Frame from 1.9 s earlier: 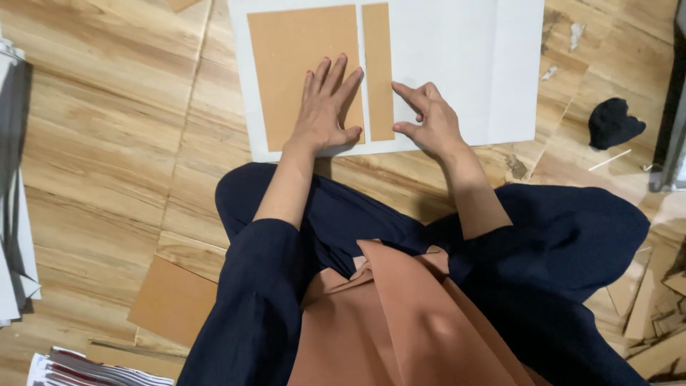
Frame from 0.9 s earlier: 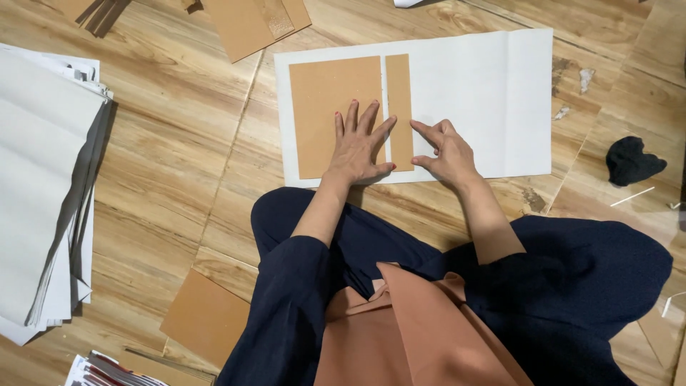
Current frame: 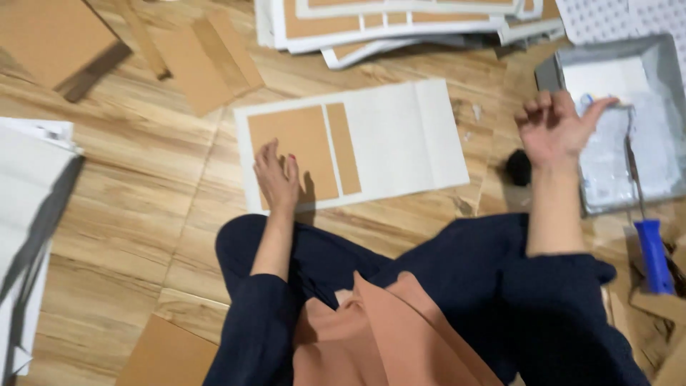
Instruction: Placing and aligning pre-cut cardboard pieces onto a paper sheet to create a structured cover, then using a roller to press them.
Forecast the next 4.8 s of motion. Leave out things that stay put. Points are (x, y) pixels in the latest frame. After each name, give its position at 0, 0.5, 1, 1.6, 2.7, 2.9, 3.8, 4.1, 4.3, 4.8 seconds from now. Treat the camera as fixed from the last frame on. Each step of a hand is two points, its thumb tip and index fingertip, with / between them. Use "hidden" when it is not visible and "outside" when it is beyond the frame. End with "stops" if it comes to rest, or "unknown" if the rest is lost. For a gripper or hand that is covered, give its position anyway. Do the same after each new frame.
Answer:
paint roller with blue handle: (637, 188) (637, 188) (637, 188) (637, 188) (637, 188) (647, 186) (673, 205) (681, 228) (649, 189) (290, 124)
left hand: (289, 157)/(275, 142) (299, 168)/(289, 150) (302, 168)/(295, 151) (297, 166)/(292, 150) (299, 170)/(293, 155) (300, 169)/(294, 156) (306, 169)/(301, 157) (304, 167)/(295, 157) (301, 165)/(296, 157) (296, 170)/(282, 157)
right hand: (619, 103)/(561, 118) (439, 162)/(418, 203) (573, 128)/(527, 92) (445, 151)/(382, 199) (623, 239)/outside (630, 251)/(683, 239) (650, 260)/(672, 242) outside (682, 280)/outside (347, 176)/(336, 151)

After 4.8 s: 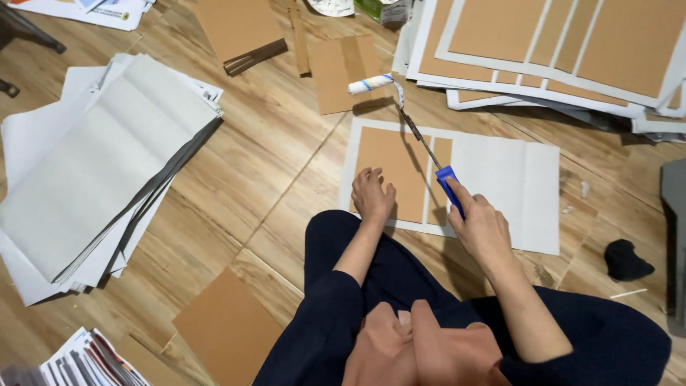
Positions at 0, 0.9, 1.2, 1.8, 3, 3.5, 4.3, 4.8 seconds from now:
paint roller with blue handle: (427, 148) (429, 152) (425, 132) (413, 119) (406, 83) outside outside outside
left hand: (390, 187)/(380, 172) (381, 177)/(369, 162) (383, 175)/(371, 160) (349, 117)/(354, 100) (350, 120)/(358, 107) (367, 164)/(358, 136) (375, 166)/(364, 147) (374, 152)/(353, 133)
right hand: (455, 209)/(450, 184) (458, 208)/(455, 182) (452, 190)/(449, 164) (437, 170)/(435, 150) (430, 138)/(431, 109) outside (602, 157)/(627, 156) (350, 100)/(374, 94)

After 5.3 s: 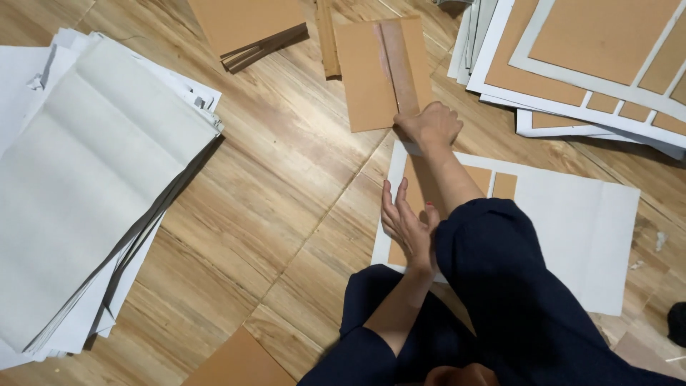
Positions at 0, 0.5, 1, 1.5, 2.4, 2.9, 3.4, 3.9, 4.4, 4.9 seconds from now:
narrow cardboard strip: (400, 70) (485, 160) (559, 278) (615, 347) outside (553, 245) (536, 240) stops
left hand: (430, 207)/(405, 182) (451, 207)/(452, 196) (577, 338)/(553, 320) outside/(610, 376) outside (496, 278)/(499, 248) (517, 306)/(519, 250) stops
right hand: (393, 116)/(428, 120) (507, 225)/(501, 235) (558, 358)/(547, 348) (665, 385)/(605, 350) outside/(669, 382) (542, 259)/(562, 252) (519, 248)/(552, 246) (520, 253)/(549, 246) stops

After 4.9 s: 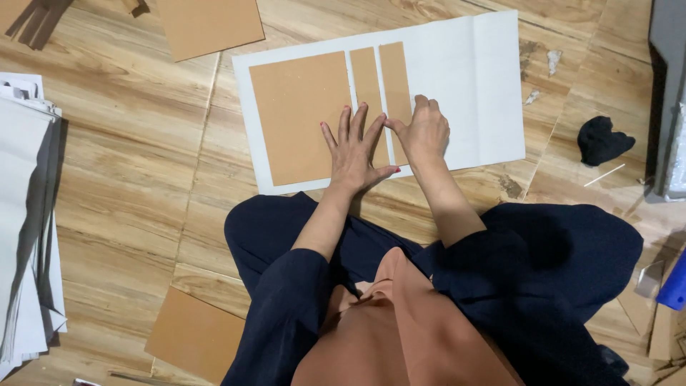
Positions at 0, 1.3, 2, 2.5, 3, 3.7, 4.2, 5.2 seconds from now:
narrow cardboard strip: (397, 99) (398, 103) (397, 103) (396, 100) (397, 100) (397, 101) (397, 101) (399, 115)
left hand: (399, 170)/(384, 116) (401, 167)/(389, 120) (371, 141)/(375, 106) (369, 142)/(369, 85) (392, 141)/(380, 86) (391, 146)/(386, 95) (391, 147)/(385, 94) (321, 129)/(297, 106)
right hand: (390, 125)/(417, 101) (414, 150)/(412, 114) (413, 139)/(416, 97) (406, 130)/(392, 69) (406, 127)/(408, 62) (414, 120)/(409, 91) (415, 121)/(407, 92) (317, 261)/(307, 241)

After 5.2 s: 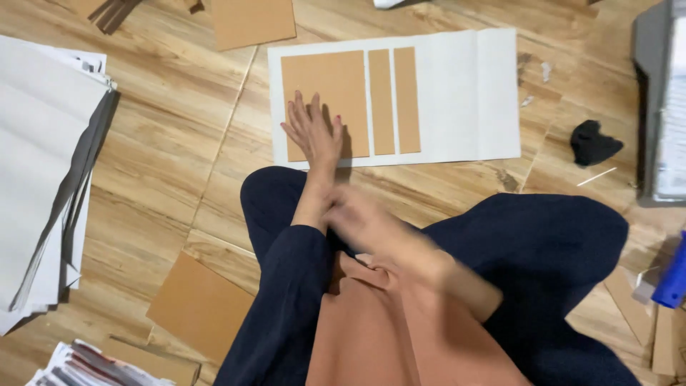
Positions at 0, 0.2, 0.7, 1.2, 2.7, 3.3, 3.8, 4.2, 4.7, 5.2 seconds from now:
white paper sheet with cardboard panels: (394, 99) (394, 99) (394, 99) (394, 99) (394, 99) (394, 99) (371, 105) (351, 105) stops
left hand: (336, 119)/(317, 96) (327, 128)/(307, 105) (326, 135)/(310, 114) (329, 135)/(316, 114) (319, 130)/(305, 113) (327, 131)/(311, 110) (315, 140)/(301, 116) (299, 143)/(279, 117) (192, 241)/(161, 238) (179, 327)/(153, 340)
right hand: (323, 212)/(317, 195) (283, 275)/(263, 252) (266, 363)/(249, 303) (271, 352)/(267, 298) (273, 340)/(255, 286) (385, 190)/(386, 152) (449, 148)/(478, 117) (442, 149)/(463, 115) (446, 147)/(463, 114) (261, 215)/(244, 197)

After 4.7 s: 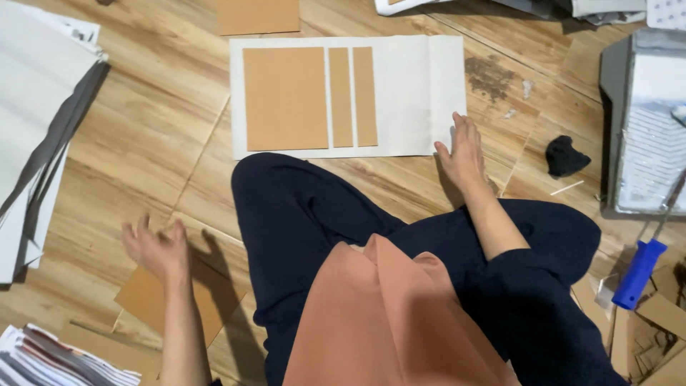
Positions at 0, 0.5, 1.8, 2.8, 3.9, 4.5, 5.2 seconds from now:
square brown cardboard panel: (171, 300) (171, 300) (185, 287) (325, 135) (400, 76) (75, 76) (149, 228)
left hand: (178, 220)/(145, 213) (151, 313)/(121, 326) (160, 332)/(165, 326) (263, 164)/(269, 160) (318, 120)/(317, 105) (49, 136)/(44, 142) (246, 140)/(232, 124)
right hand: (437, 145)/(455, 114) (260, 187)/(245, 167) (217, 258)/(218, 261) (349, 140)/(331, 135) (472, 63)/(483, 58) (357, 28)/outside (395, 114)/(398, 100)

